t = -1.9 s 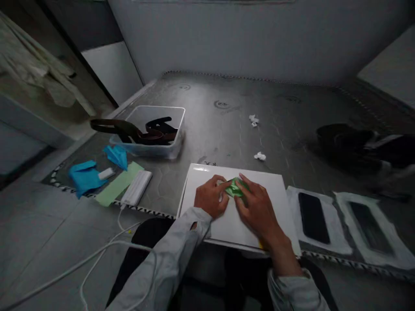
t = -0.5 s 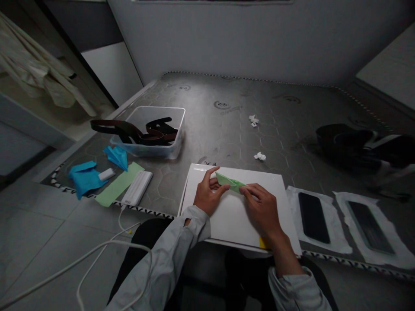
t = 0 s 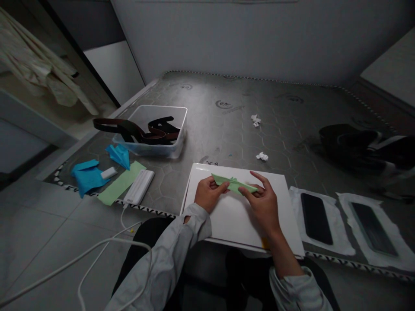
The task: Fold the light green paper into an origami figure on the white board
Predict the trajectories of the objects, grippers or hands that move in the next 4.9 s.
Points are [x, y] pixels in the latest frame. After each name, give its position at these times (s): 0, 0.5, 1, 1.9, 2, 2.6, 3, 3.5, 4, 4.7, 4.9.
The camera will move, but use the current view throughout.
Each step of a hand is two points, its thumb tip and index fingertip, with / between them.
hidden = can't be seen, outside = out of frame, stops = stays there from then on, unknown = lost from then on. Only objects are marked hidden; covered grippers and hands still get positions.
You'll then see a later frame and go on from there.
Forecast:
light green square origami paper: [233, 185] [235, 189] [236, 185] [235, 181] [233, 181] [240, 182] [237, 180] [231, 181] [235, 183] [241, 181] [242, 185]
left hand: [232, 182]/[227, 183] [234, 187]/[234, 186] [227, 177]/[227, 182] [220, 174]/[225, 178] [222, 175]/[225, 176] [228, 181]/[223, 171] [231, 186]/[231, 184] [230, 184]/[229, 182] [217, 176]/[219, 181] [204, 171]/[203, 172] [220, 179]/[221, 177]
right hand: [240, 186]/[249, 172] [239, 187]/[235, 188] [255, 180]/[244, 185] [246, 183]/[244, 177] [246, 183]/[241, 178] [244, 187]/[246, 182] [240, 187]/[237, 183] [236, 191]/[231, 186] [251, 185]/[248, 183] [270, 186]/[268, 184] [265, 185]/[262, 184]

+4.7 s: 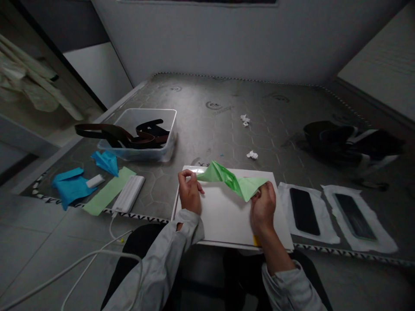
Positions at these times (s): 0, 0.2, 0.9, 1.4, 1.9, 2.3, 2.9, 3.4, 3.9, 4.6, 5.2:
light green square origami paper: [231, 181] [232, 185] [230, 188] [230, 190] [222, 185] [222, 184] [215, 182] [215, 187] [214, 188] [210, 191] [218, 190]
left hand: [194, 174]/[193, 175] [210, 180]/[211, 178] [216, 186]/[214, 178] [220, 189]/[220, 188] [210, 182]/[209, 183] [194, 177]/[195, 176] [187, 175]/[187, 174] [192, 175]/[192, 174] [189, 175]/[189, 173] [187, 173]/[189, 173] [178, 173]/[179, 173]
right hand: [258, 184]/[257, 182] [253, 183]/[251, 182] [248, 184]/[245, 185] [251, 181]/[248, 182] [227, 190]/[236, 173] [243, 191]/[245, 175] [227, 194]/[225, 190] [224, 198]/[220, 198] [228, 194]/[226, 193] [221, 211]/[223, 192] [259, 191]/[254, 187]

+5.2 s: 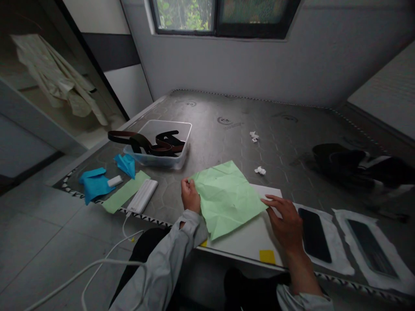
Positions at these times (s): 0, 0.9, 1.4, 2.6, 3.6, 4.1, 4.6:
light green square origami paper: [227, 200] [240, 210] [251, 210] [243, 195] [237, 193] [240, 190] [244, 191]
left hand: [191, 180]/[192, 181] [211, 185]/[208, 178] [222, 207]/[232, 208] [217, 194]/[215, 195] [226, 206]/[224, 185] [225, 198]/[222, 193] [219, 199]/[226, 198]
right hand: [267, 206]/[262, 202] [251, 203]/[259, 191] [276, 203]/[279, 192] [274, 202]/[274, 207] [240, 207]/[241, 193] [239, 205]/[239, 207] [237, 206]/[237, 200]

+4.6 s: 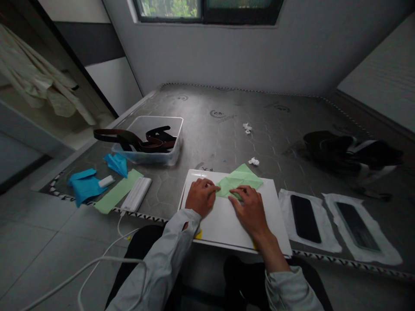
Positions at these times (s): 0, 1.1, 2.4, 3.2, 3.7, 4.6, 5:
light green square origami paper: [237, 182] [238, 184] [237, 192] [239, 194] [237, 191] [235, 187] [235, 185]
left hand: [213, 191]/[220, 190] [224, 200]/[224, 193] [221, 197]/[218, 178] [215, 202]/[225, 188] [223, 202]/[225, 201] [226, 203]/[225, 201] [220, 192]/[219, 201]
right hand: [231, 197]/[230, 192] [227, 202]/[226, 192] [246, 186]/[240, 186] [246, 185]/[243, 183] [239, 189]/[238, 186] [235, 193]/[235, 190] [244, 188]/[237, 185]

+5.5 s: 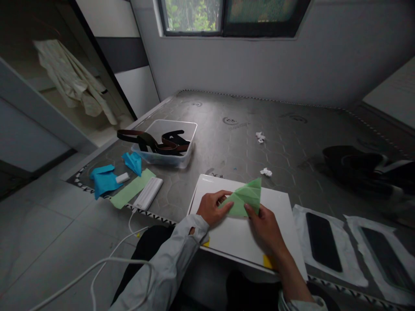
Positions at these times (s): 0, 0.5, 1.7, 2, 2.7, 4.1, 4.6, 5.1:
light green square origami paper: [245, 200] [231, 196] [232, 201] [238, 203] [238, 205] stops
left hand: [233, 202]/[233, 195] [227, 192]/[229, 194] [234, 200]/[235, 204] [223, 194]/[225, 191] [219, 199]/[230, 198] [237, 208]/[234, 206] [227, 199]/[231, 200] [237, 226]/[239, 205]
right hand: [245, 204]/[241, 206] [247, 203]/[249, 196] [237, 209]/[236, 193] [254, 204]/[250, 195] [257, 214]/[244, 195] [252, 208]/[250, 210] [255, 203]/[252, 201] [244, 221]/[241, 203]

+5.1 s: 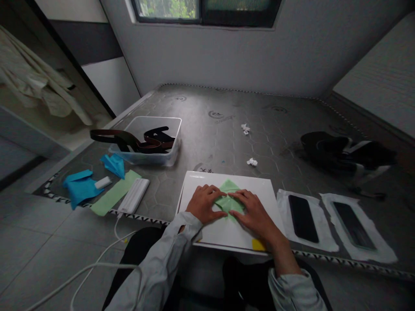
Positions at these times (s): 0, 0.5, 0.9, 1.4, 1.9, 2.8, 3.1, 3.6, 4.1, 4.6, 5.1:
left hand: [226, 216]/[226, 196] [218, 196]/[221, 191] [218, 195]/[223, 193] [218, 197]/[224, 194] [223, 199]/[224, 192] [215, 192]/[216, 193] [215, 190]/[216, 191] [215, 189]/[217, 191] [216, 192]/[217, 191] [219, 202]/[224, 196] [219, 198]/[221, 190]
right hand: [232, 210]/[228, 194] [230, 201]/[230, 195] [230, 196]/[227, 194] [233, 196]/[242, 197] [231, 199]/[221, 196] [230, 216]/[228, 199] [232, 212]/[229, 202] [231, 218]/[229, 205] [234, 195]/[234, 191] [235, 198]/[230, 196] [229, 206]/[227, 197]

